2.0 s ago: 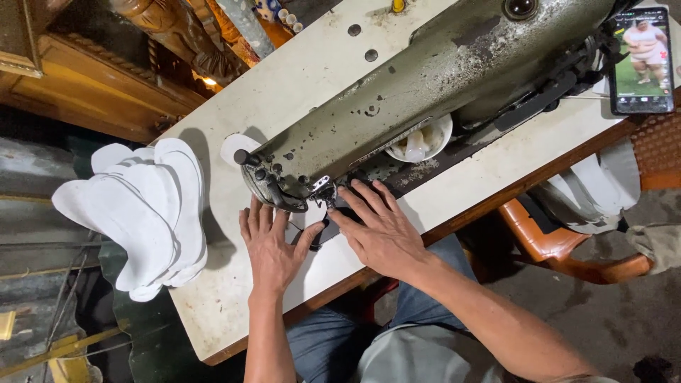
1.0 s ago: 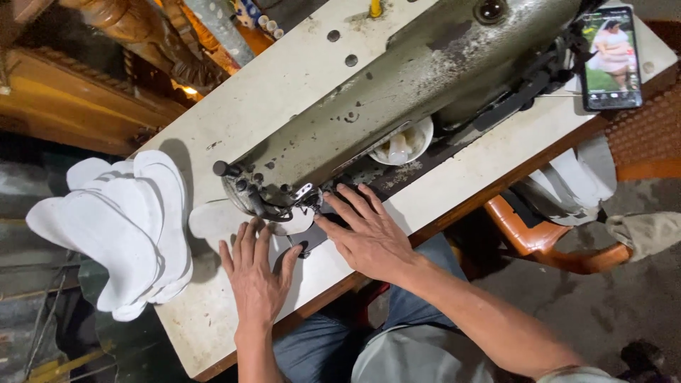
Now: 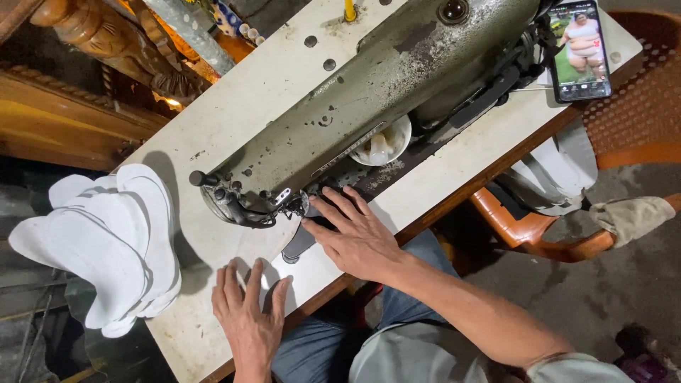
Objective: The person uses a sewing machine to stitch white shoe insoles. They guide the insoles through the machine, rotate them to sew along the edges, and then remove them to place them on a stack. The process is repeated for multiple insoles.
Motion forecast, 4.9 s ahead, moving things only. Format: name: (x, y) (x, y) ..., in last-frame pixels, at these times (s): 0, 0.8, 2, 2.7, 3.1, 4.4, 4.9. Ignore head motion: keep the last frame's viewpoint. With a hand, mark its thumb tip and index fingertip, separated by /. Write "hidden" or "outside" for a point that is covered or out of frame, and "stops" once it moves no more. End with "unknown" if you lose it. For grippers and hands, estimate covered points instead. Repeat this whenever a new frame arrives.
white shoe insole: (261, 253) (286, 265) (298, 254) (303, 243) (305, 241) (292, 237) (281, 226)
left hand: (287, 283)/(260, 262) (317, 323)/(295, 309) (328, 299)/(307, 281) (335, 282)/(310, 267) (334, 274)/(314, 260) (314, 258)/(298, 248) (304, 257)/(268, 234)
right hand: (322, 243)/(302, 222) (321, 241)/(302, 222) (321, 240)/(301, 220) (325, 234)/(305, 218) (327, 234)/(307, 219) (324, 237)/(309, 224) (337, 243)/(318, 236)

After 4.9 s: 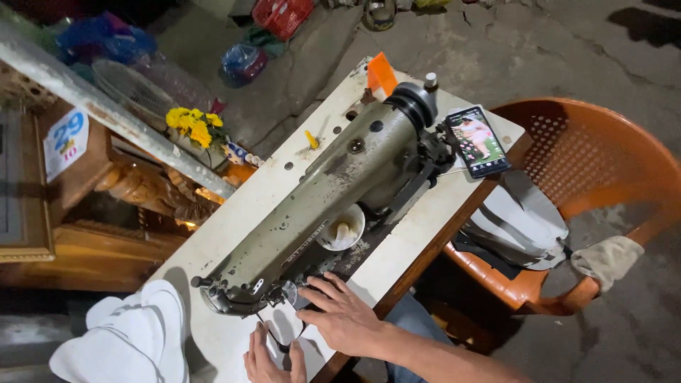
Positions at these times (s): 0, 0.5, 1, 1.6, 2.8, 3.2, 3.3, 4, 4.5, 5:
white shoe insole: (277, 317) (268, 311) (260, 301) (258, 314) (273, 302) (265, 284) stops
white shoe insole: (519, 216) (519, 216) (519, 216) (514, 210) (469, 287) (434, 314) (414, 330) outside (322, 370) (317, 350)
left hand: (294, 342)/(262, 325) (289, 334)/(251, 312) (290, 327)/(261, 305) (285, 329)/(258, 323) (279, 340)/(249, 327) (345, 375)/(315, 357) unknown
right hand: (316, 322)/(300, 318) (331, 323)/(311, 319) (457, 317)/(445, 301) (527, 227)/(538, 219) (477, 336)/(475, 319) unknown

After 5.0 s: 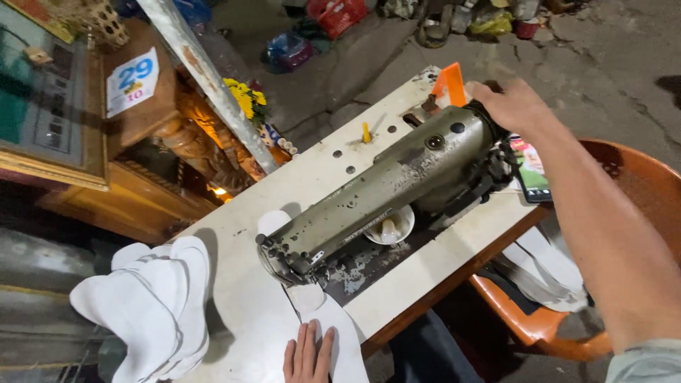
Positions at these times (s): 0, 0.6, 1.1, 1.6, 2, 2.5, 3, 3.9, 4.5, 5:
white shoe insole: (340, 343) (343, 336) (341, 333) (339, 330) (346, 340) (351, 363) (354, 363) (353, 358) stops
black sewing machine handwheel: (487, 117) (491, 119) (488, 123) (488, 125) (487, 123) (496, 119) stops
right hand: (468, 81)/(479, 89) (473, 83)/(493, 86) (482, 84)/(499, 102) (490, 86)/(506, 106) (490, 90)/(487, 108) (495, 93)/(487, 86) (492, 92)/(490, 86) (510, 103)/(501, 96) (487, 92)/(484, 100) (493, 95)/(486, 93)

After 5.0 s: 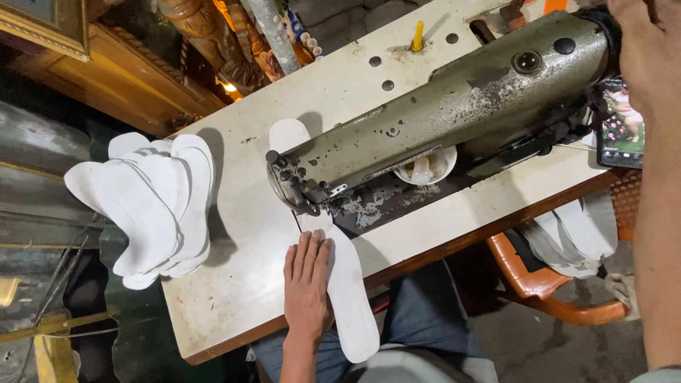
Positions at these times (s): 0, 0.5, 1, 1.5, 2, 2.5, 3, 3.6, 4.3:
white shoe insole: (348, 294) (348, 293) (352, 290) (352, 289) (351, 287) (349, 280) (350, 282) (346, 283) (342, 279)
left hand: (328, 271)/(327, 239) (341, 271)/(328, 239) (323, 270)/(327, 237) (321, 269)/(327, 236) (319, 267)/(325, 235) (317, 264)/(323, 232) (337, 268)/(326, 230) (308, 231)/(305, 216) (303, 223)/(300, 210)
right hand: outside outside/(621, 5) outside (622, 1)/(614, 1) (633, 6)/(615, 12) (594, 150)/(592, 121) (368, 268)/(343, 260) (358, 270)/(347, 268) (357, 266)/(339, 259)

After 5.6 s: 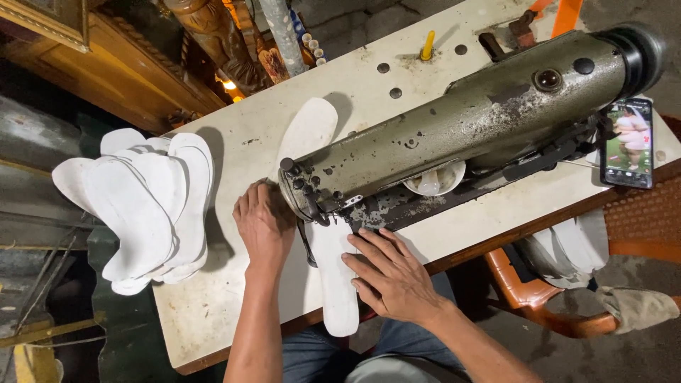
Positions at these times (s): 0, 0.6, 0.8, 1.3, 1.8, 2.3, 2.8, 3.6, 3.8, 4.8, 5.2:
white shoe insole: (301, 149) (112, 193) (116, 227) stops
white shoe insole: (336, 271) (333, 265) (333, 264) (330, 260) (326, 249) (324, 245) (325, 241) (327, 236) (325, 234) (317, 209) (317, 206)
left hand: (282, 213)/(271, 191) (150, 247)/(130, 243) (231, 286)/(210, 274) (345, 317)/(329, 282) (342, 307)/(326, 272) (341, 299)/(324, 265) (334, 281)/(315, 257) (332, 273)/(307, 236) (328, 267)/(304, 231) (333, 256)/(303, 231) (332, 248)/(296, 240)
right hand: (353, 280)/(343, 256) (346, 280)/(343, 252) (344, 279)/(342, 247) (343, 285)/(340, 247) (343, 286)/(339, 250) (345, 284)/(341, 251) (352, 282)/(347, 250) (349, 266)/(348, 238) (349, 267)/(346, 236) stops

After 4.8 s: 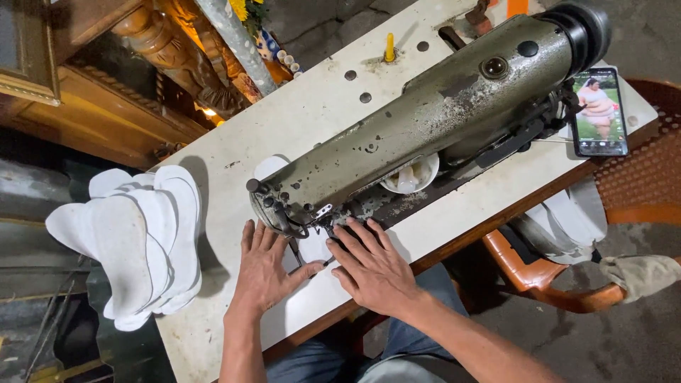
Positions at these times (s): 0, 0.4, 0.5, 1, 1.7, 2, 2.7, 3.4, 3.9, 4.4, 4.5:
white shoe insole: (300, 221) (300, 218) (298, 217) (291, 207) (263, 224) (261, 251) (327, 274) (333, 263) (333, 262) (324, 256) (322, 257)
left hand: (321, 266)/(292, 244) (319, 257)/(286, 254) (318, 256)/(284, 257) (311, 251)/(282, 229) (300, 252)/(267, 232) (308, 276)/(280, 247) (364, 316)/(337, 291) (375, 314)/(357, 282) (362, 310)/(344, 278) (348, 300)/(330, 274) (346, 299)/(329, 273)
right hand: (333, 273)/(327, 240) (333, 274)/(327, 241) (333, 275)/(327, 241) (335, 279)/(325, 242) (339, 277)/(330, 241) (331, 279)/(330, 242) (344, 266)/(333, 247) (358, 262)/(340, 243) (419, 298)/(402, 289) (540, 232)/(541, 220) (545, 227)/(549, 215)

